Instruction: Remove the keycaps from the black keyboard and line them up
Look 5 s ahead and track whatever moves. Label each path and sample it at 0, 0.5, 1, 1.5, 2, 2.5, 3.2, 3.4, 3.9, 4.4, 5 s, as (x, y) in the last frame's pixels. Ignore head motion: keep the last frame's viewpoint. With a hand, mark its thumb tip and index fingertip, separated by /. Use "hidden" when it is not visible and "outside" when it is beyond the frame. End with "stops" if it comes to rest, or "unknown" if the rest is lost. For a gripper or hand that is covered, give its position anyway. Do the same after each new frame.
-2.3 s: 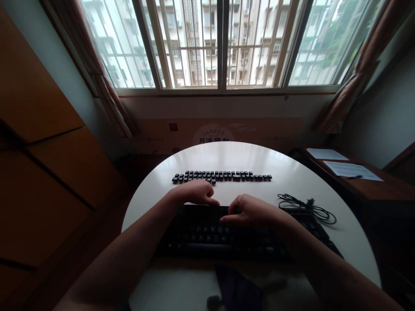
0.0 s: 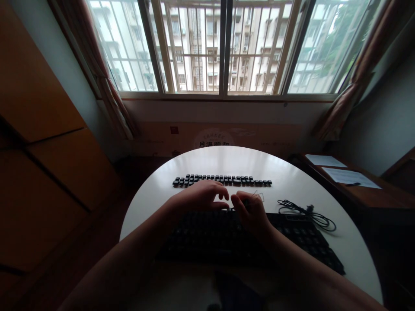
wire keycap puller: (247, 203) (246, 204) (247, 203) (245, 202) (239, 206) (236, 207) (230, 214) stops
left hand: (228, 208)/(226, 204) (229, 210)/(232, 210) (227, 209)/(231, 205) (222, 199)/(225, 198) (219, 204)/(223, 203) stops
right hand: (231, 196)/(236, 211) (229, 198)/(233, 210) (232, 194)/(235, 209) (231, 195)/(236, 209) (226, 204)/(233, 216) (225, 205)/(229, 217) (219, 215)/(226, 224) stops

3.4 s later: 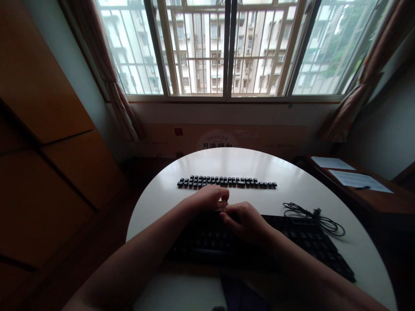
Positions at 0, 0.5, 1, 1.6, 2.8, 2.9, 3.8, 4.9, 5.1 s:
wire keycap puller: (235, 215) (235, 215) (234, 215) (234, 216) (234, 215) (234, 215) (246, 205) (253, 199) (256, 198)
left hand: (225, 205)/(225, 204) (225, 206)/(225, 204) (225, 206)/(226, 204) (225, 206)/(225, 204) (224, 206)/(226, 204) (224, 205)/(226, 204) (217, 184)/(220, 180) (224, 185)/(227, 183) (228, 176)/(229, 174)
right hand: (224, 216)/(231, 226) (223, 216)/(231, 226) (223, 216)/(231, 225) (223, 218)/(231, 226) (223, 218)/(231, 226) (222, 218)/(230, 226) (232, 199)/(239, 212) (239, 192)/(241, 205) (243, 190)/(243, 203)

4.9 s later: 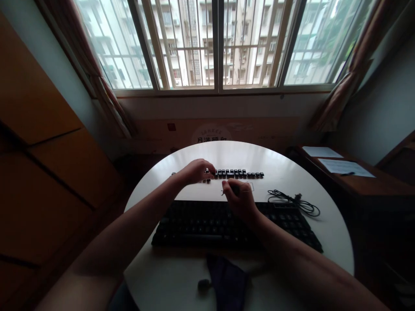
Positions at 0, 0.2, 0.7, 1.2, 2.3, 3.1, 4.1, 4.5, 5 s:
wire keycap puller: (236, 188) (238, 187) (237, 190) (235, 191) (235, 191) (231, 193) stops
left hand: (213, 177)/(215, 175) (216, 169)/(217, 167) (214, 181)/(216, 178) (213, 182)/(215, 179) (213, 181)/(214, 177) (214, 173)/(213, 175) (207, 158)/(207, 165) (202, 175)/(203, 177) (204, 182)/(206, 184)
right hand: (224, 183)/(225, 195) (226, 181)/(227, 193) (223, 183)/(224, 196) (223, 184)/(225, 197) (221, 186)/(224, 198) (219, 188)/(223, 200) stops

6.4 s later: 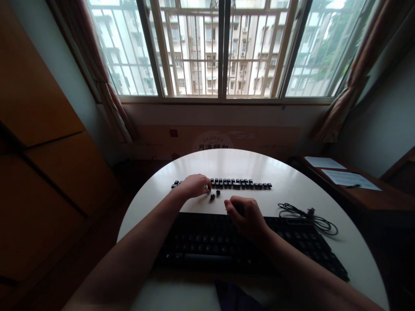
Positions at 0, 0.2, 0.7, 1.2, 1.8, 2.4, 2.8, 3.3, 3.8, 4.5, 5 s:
black keycap: (212, 197) (212, 197) (212, 197) (212, 197) (213, 197) (211, 199) (204, 200) (201, 200) (199, 199) (201, 199) (206, 201)
left hand: (208, 192)/(210, 190) (208, 192)/(210, 190) (208, 191)/(209, 189) (214, 196)/(215, 194) (214, 197)/(217, 197) (212, 198)/(211, 197) (206, 198)/(205, 198) (202, 200)/(200, 199) (199, 195)/(198, 196) (195, 200)/(203, 200) (202, 205)/(199, 202)

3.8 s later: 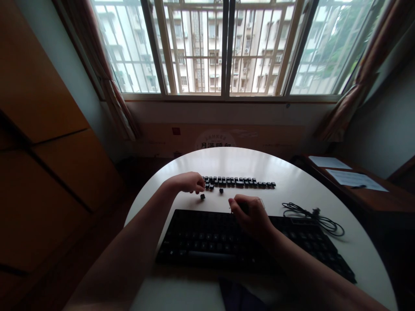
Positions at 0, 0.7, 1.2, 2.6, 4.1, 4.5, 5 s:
black keycap: (202, 197) (204, 196) (209, 198) (216, 185) hidden hidden hidden
left hand: (202, 192)/(201, 193) (198, 198)/(206, 197) (205, 202)/(202, 199) (216, 188)/(218, 187) (219, 190)/(223, 190) (218, 191)/(220, 195) (219, 199)/(222, 195)

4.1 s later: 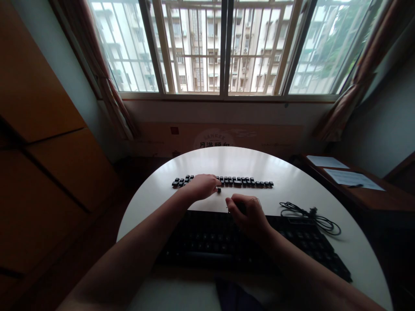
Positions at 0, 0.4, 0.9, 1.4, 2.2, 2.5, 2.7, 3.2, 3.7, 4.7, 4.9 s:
left hand: (217, 190)/(221, 190) (216, 191)/(217, 194) (217, 198)/(219, 195) (217, 198)/(219, 197) (216, 198)/(219, 196) (214, 201)/(218, 200) (214, 200)/(219, 201) (216, 203)/(222, 200) (217, 189)/(219, 188) (212, 186)/(215, 184) (214, 188)/(215, 186)

